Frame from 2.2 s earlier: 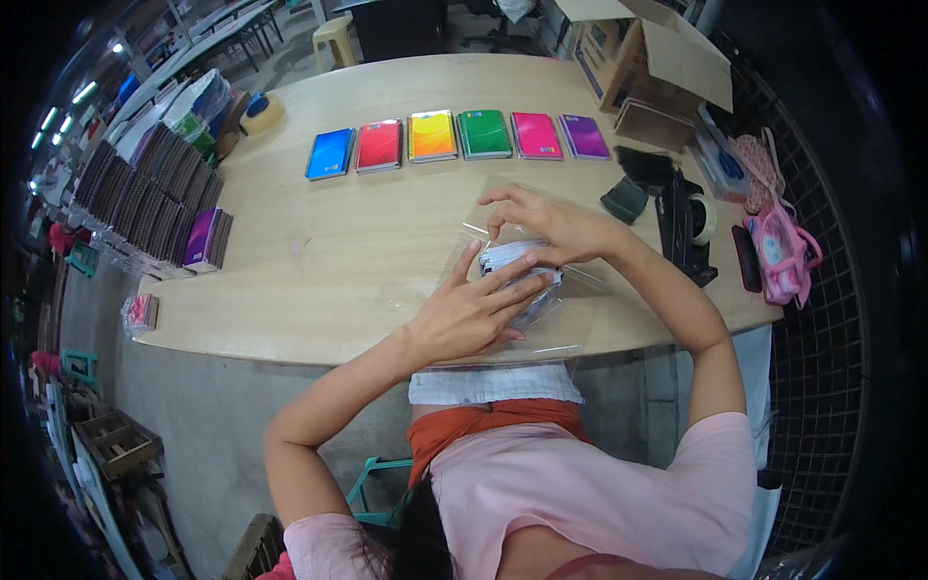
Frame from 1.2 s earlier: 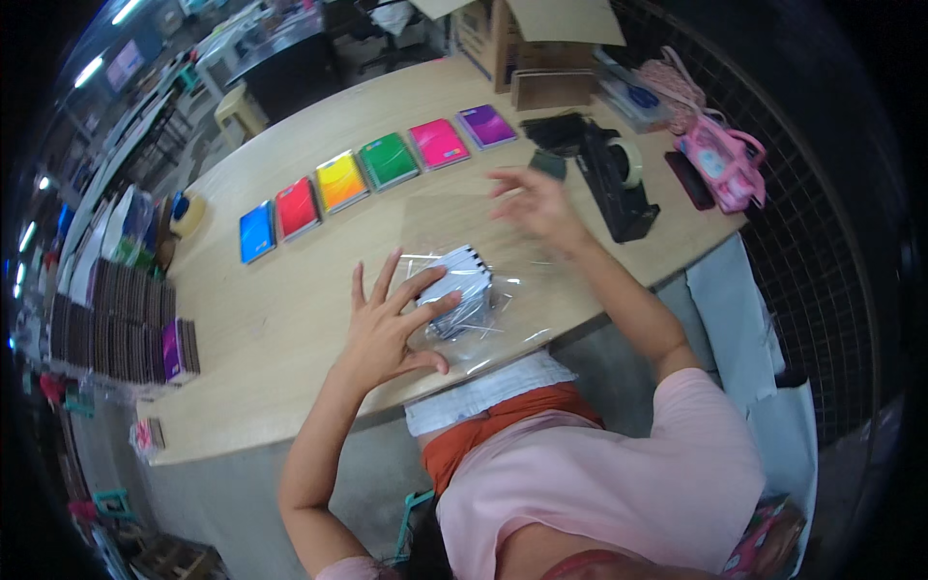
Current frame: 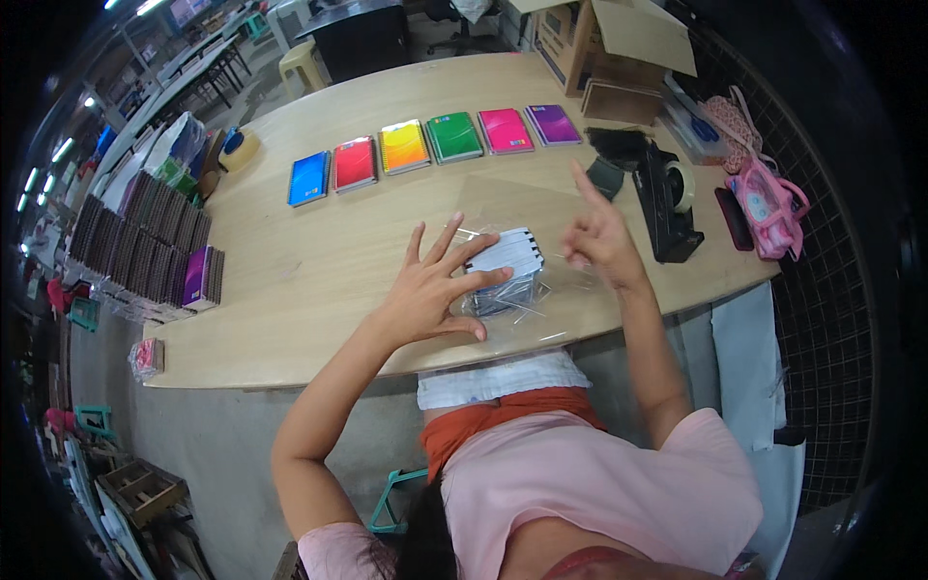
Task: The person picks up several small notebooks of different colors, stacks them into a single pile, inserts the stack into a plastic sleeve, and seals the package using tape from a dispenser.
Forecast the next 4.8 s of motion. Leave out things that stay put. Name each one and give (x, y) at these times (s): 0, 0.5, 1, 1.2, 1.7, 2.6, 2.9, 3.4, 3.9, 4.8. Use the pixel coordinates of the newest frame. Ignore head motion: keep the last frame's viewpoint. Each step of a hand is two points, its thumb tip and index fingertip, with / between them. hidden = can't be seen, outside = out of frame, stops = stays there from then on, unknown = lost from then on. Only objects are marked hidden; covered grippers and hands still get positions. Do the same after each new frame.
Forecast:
left hand: (488, 343)/(503, 276) (493, 338)/(511, 274) (521, 250)/(516, 224) (484, 220)/(461, 185) (488, 276)/(489, 249) (499, 263)/(474, 234) (528, 290)/(502, 258) (514, 264)/(493, 249) (514, 260)/(501, 236) (508, 267)/(509, 256)
right hand: (567, 231)/(572, 173) (505, 244)/(489, 140) (526, 291)/(520, 243) (585, 252)/(587, 225) (550, 267)/(555, 230) (550, 247)/(556, 218) (535, 270)/(539, 245) (527, 254)/(532, 242) (512, 244)/(506, 213) (537, 282)/(527, 265)

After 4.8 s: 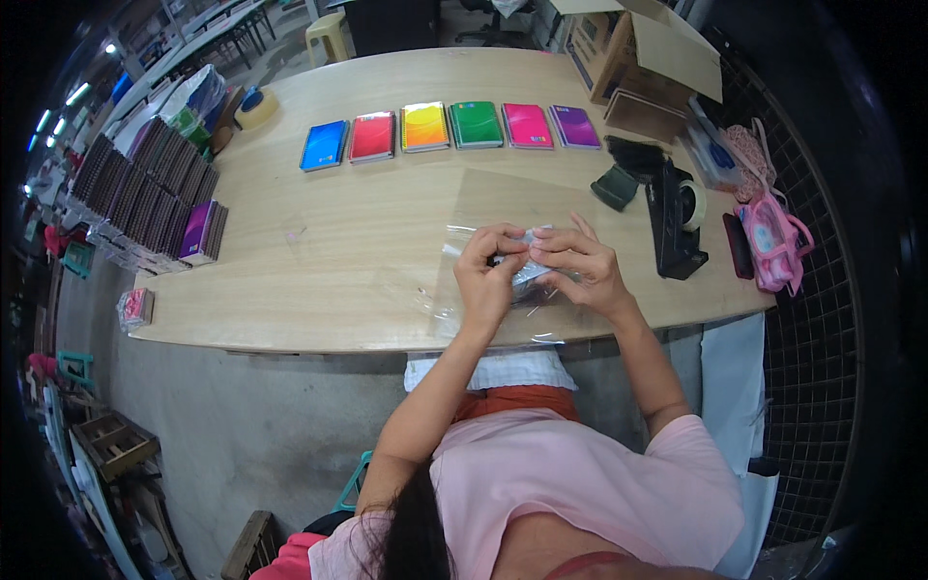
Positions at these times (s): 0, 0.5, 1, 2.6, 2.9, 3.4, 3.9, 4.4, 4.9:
stack of notebooks in clear plastic wrap: (522, 270) (522, 263) (539, 265) (537, 261) (530, 272) (498, 260) (507, 259) stops
left hand: (515, 259)/(517, 248) (519, 288)/(524, 261) (521, 288)/(533, 270) (533, 278)/(537, 215) (556, 250)/(547, 162) (500, 292)/(476, 237) (495, 199)/(494, 179) (498, 239)/(453, 160) (526, 286)/(477, 224)
right hand: (542, 278)/(535, 260) (540, 278)/(538, 272) (711, 239)/(711, 240) (545, 272)/(609, 242) (531, 299)/(595, 263) (512, 284)/(530, 219) (604, 180)/(600, 168) (623, 183)/(622, 147) (527, 285)/(531, 211)

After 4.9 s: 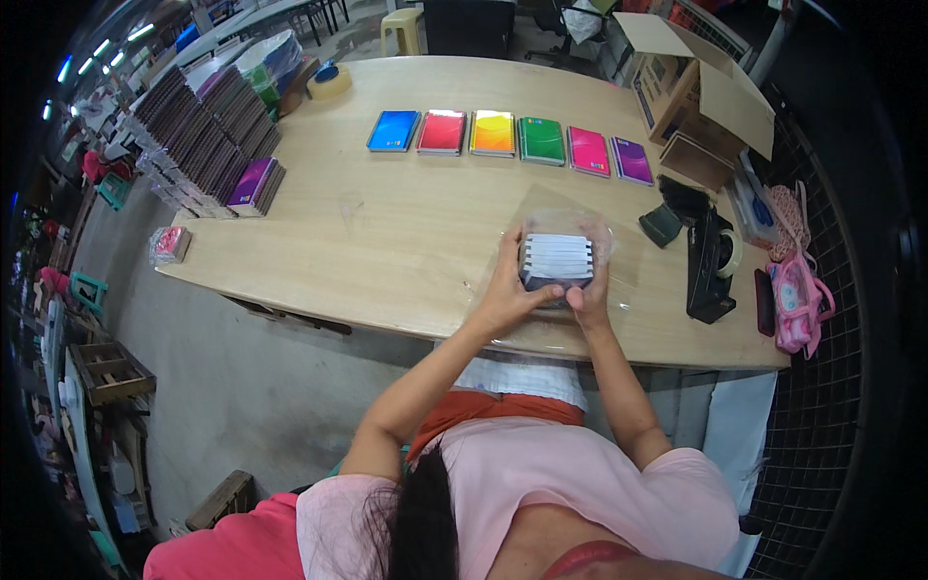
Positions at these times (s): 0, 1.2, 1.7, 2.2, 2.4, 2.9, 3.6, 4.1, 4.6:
left hand: (567, 296)/(531, 230) (554, 287)/(519, 247) (546, 304)/(557, 266) (516, 328)/(570, 276) (514, 335)/(574, 284) (519, 332)/(579, 287) (546, 332)/(560, 273) (532, 340)/(562, 280) (529, 340)/(556, 278)
right hand: (572, 293)/(584, 228) (586, 282)/(598, 252) (629, 233)/(619, 214) (592, 255)/(588, 247) (576, 263)/(573, 250) (563, 272)/(557, 244) (555, 267)/(565, 185) (555, 239)/(569, 198) (727, 287)/(724, 295)

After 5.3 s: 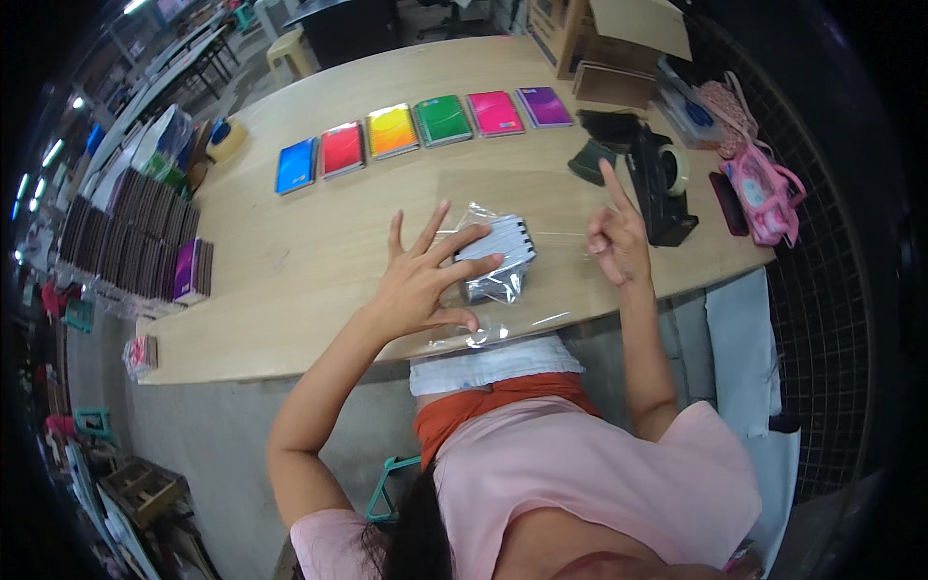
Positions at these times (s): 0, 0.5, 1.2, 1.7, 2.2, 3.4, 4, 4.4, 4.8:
stack of notebooks in clear plastic wrap: (494, 257) (487, 261) (492, 271) (492, 271) (494, 271) (495, 235) (486, 230) (489, 233) (487, 238)
left hand: (483, 334)/(497, 264) (484, 332)/(501, 264) (480, 214)/(470, 193) (478, 185)/(464, 145) (485, 263)/(474, 239) (487, 233)/(470, 234) (481, 209)/(476, 193) (482, 212)/(480, 197) (481, 222)/(481, 205)
right hand: (597, 218)/(602, 176) (496, 227)/(490, 125) (550, 262)/(554, 220) (579, 247)/(578, 205) (550, 255)/(556, 228) (501, 222)/(508, 216) (486, 201)/(484, 173) (503, 196)/(494, 174) (502, 226)/(496, 218)

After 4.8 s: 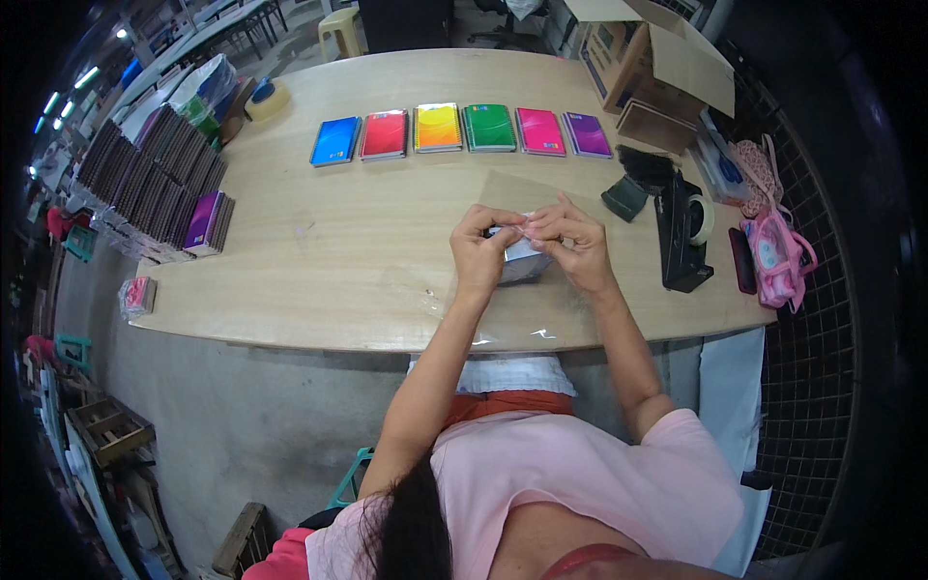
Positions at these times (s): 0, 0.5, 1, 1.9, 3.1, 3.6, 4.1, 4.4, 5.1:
stack of notebooks in clear plastic wrap: (521, 251) (515, 248) (528, 244) (540, 244) (522, 239) (502, 246) (476, 243) (297, 236) (192, 222)
left hand: (515, 234)/(518, 218) (504, 233)/(514, 216) (519, 257)/(525, 233) (517, 260)/(524, 242) (525, 263)/(534, 225) (565, 325)/(597, 284) (491, 278)/(404, 241) (281, 242)/(271, 243) (207, 227)/(188, 210)
right hand: (535, 242)/(533, 234) (535, 252)/(531, 242) (540, 251)/(536, 245) (699, 276)/(696, 285) (536, 262)/(596, 223) (567, 266)/(551, 247) (512, 258)/(507, 246) (485, 279)/(490, 229) (529, 274)/(525, 256)

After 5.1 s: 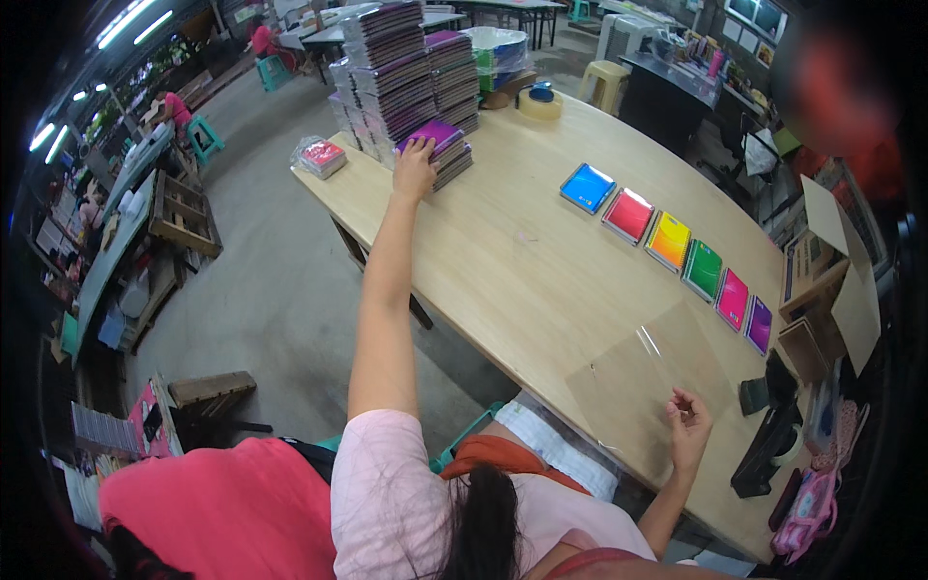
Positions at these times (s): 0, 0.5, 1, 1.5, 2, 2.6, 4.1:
stack of notebooks in clear plastic wrap: (435, 149) (455, 138) stops
blue notebook: (587, 187) (587, 187) (583, 166) (572, 218) (606, 253) (607, 273) hidden
red notebook: (628, 213) (628, 213) (628, 213) (644, 219) (616, 220) (605, 247) (651, 289)
yellow notebook: (668, 239) (668, 239) (668, 239) (668, 239) (668, 239) (665, 239) (628, 266)
left hand: (437, 163)/(432, 136) (557, 187)/(548, 166) (579, 170)/(567, 156) (561, 204)/(568, 205) (589, 215)/(612, 229) (596, 232)/(608, 236) (627, 263)/(635, 265)
right hand: (667, 406)/(674, 391) (668, 417)/(681, 401) (658, 291)/(663, 280) (615, 214)/(631, 204) (650, 236)/(638, 211) (658, 236)/(673, 232) (690, 276)/(702, 268)

